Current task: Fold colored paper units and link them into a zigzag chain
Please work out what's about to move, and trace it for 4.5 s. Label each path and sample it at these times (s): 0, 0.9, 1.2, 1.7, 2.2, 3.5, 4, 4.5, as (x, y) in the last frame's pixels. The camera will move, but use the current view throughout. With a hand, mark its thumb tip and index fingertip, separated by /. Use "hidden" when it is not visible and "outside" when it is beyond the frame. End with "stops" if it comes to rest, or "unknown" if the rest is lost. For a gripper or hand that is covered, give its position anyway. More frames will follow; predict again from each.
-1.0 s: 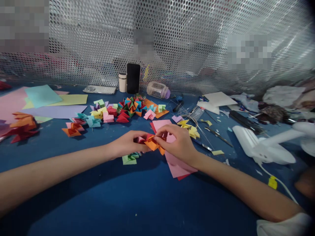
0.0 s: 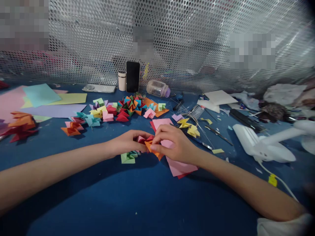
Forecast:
zigzag chain of orange, red, pink, blue and green paper units: (143, 144) (140, 139) (139, 139) (140, 140) (141, 145) (142, 138) (143, 140) (137, 147)
left hand: (149, 151)/(157, 141) (148, 146)/(155, 136) (147, 147)/(156, 134) (149, 148)/(157, 134) (150, 157)/(159, 142) (150, 145)/(156, 127) (149, 148)/(156, 130) (140, 156)/(152, 133)
right hand: (150, 147)/(153, 148) (153, 150)/(147, 143) (157, 151)/(148, 145) (155, 149)/(149, 142) (153, 157)/(150, 150) (153, 146)/(154, 138) (148, 151)/(152, 140) (149, 150)/(146, 149)

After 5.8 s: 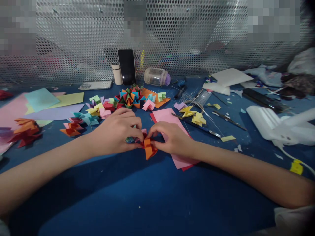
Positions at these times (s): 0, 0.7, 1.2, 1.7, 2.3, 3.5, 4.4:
zigzag chain of orange, red, pink, blue and green paper units: (145, 140) (144, 139) (141, 138) (141, 137) (141, 137) (137, 131) (140, 127)
left hand: (142, 143)/(140, 141) (140, 143)/(139, 144) (137, 144)/(138, 143) (135, 143)/(136, 146) (136, 145)/(138, 149) unknown
right hand: (153, 141)/(149, 137) (146, 144)/(144, 142) (145, 143)/(142, 143) (146, 141)/(144, 140) (144, 143)/(141, 143) (143, 137)/(143, 137) (149, 132)/(146, 134)

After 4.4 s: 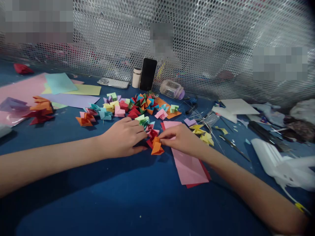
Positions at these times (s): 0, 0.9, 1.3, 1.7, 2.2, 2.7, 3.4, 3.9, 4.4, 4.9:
zigzag chain of orange, red, pink, blue and green paper units: (152, 134) (155, 127) (156, 126) (157, 125) (157, 131) (158, 125) (156, 130) (157, 131) (153, 136) (156, 135)
left hand: (145, 145)/(142, 138) (152, 131)/(144, 128) (150, 130)/(145, 126) (151, 137)/(144, 126) (151, 141)/(149, 130) (148, 129)/(151, 125) (148, 128)/(149, 125) (147, 126)/(150, 122) (149, 129)/(150, 126) (149, 138)/(152, 128)
right hand: (160, 140)/(156, 142) (161, 133)/(158, 134) (163, 131)/(160, 132) (158, 134)/(164, 137) (160, 137)/(158, 135) (162, 138)/(155, 131) (160, 134)/(155, 126) (160, 132)/(156, 123) (154, 138)/(154, 135) (158, 130)/(160, 127)

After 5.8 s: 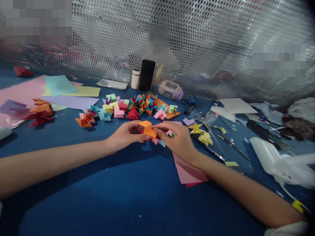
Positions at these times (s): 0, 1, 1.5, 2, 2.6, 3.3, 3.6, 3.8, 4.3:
zigzag chain of orange, red, pink, blue and green paper units: (155, 135) (150, 134) (151, 139) (152, 142) (152, 143) (152, 155) (153, 147) (155, 141) (152, 143)
left hand: (151, 137)/(151, 131) (148, 139)/(150, 127) (148, 143)/(152, 135) (148, 148)/(152, 140) (147, 147)/(152, 134) (145, 140)/(150, 131) (144, 136)/(147, 124) (146, 138)/(146, 122) (147, 134)/(146, 117)
right hand: (156, 130)/(152, 130) (149, 137)/(147, 132) (150, 142)/(145, 137) (150, 143)/(147, 137) (150, 145)/(145, 140) (150, 138)/(144, 133) (154, 132)/(145, 125) (155, 128)/(148, 120) (157, 128)/(149, 121)

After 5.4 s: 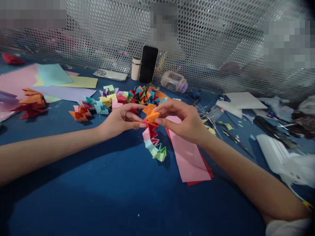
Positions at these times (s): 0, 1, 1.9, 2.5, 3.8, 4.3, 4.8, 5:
zigzag chain of orange, red, pink, blue and green paper units: (151, 134) (152, 137) (155, 139) (154, 133) (148, 136) (148, 135) (143, 136) (142, 136)
left hand: (146, 126)/(146, 108) (146, 127)/(144, 120) (145, 128)/(148, 122) (147, 121)/(146, 119) (146, 122)/(144, 117) (146, 122)/(144, 117) (145, 124)/(143, 119) (145, 124)/(143, 120)
right hand: (157, 120)/(156, 111) (158, 123)/(151, 117) (156, 125)/(152, 118) (160, 128)/(159, 117) (152, 126)/(152, 127) (151, 126)/(151, 126) (155, 118)/(156, 122) (153, 120)/(156, 124)

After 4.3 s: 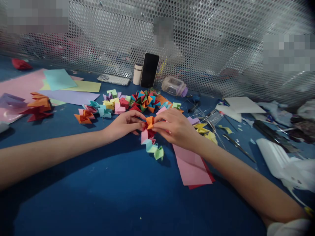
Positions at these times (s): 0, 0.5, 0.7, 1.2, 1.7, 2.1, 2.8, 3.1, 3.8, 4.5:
zigzag chain of orange, red, pink, blue and green paper units: (149, 138) (144, 139) (143, 139) (147, 139) (147, 139) (146, 139) (145, 140) (143, 137) (148, 133) (147, 136)
right hand: (153, 129)/(153, 129) (156, 122)/(157, 125) (155, 123)/(157, 128) (152, 128)/(155, 133) (153, 130)/(155, 134) (154, 132)/(155, 135) (152, 130)/(152, 132) (152, 131)/(156, 121) (152, 126)/(150, 126) (150, 130)/(148, 126)

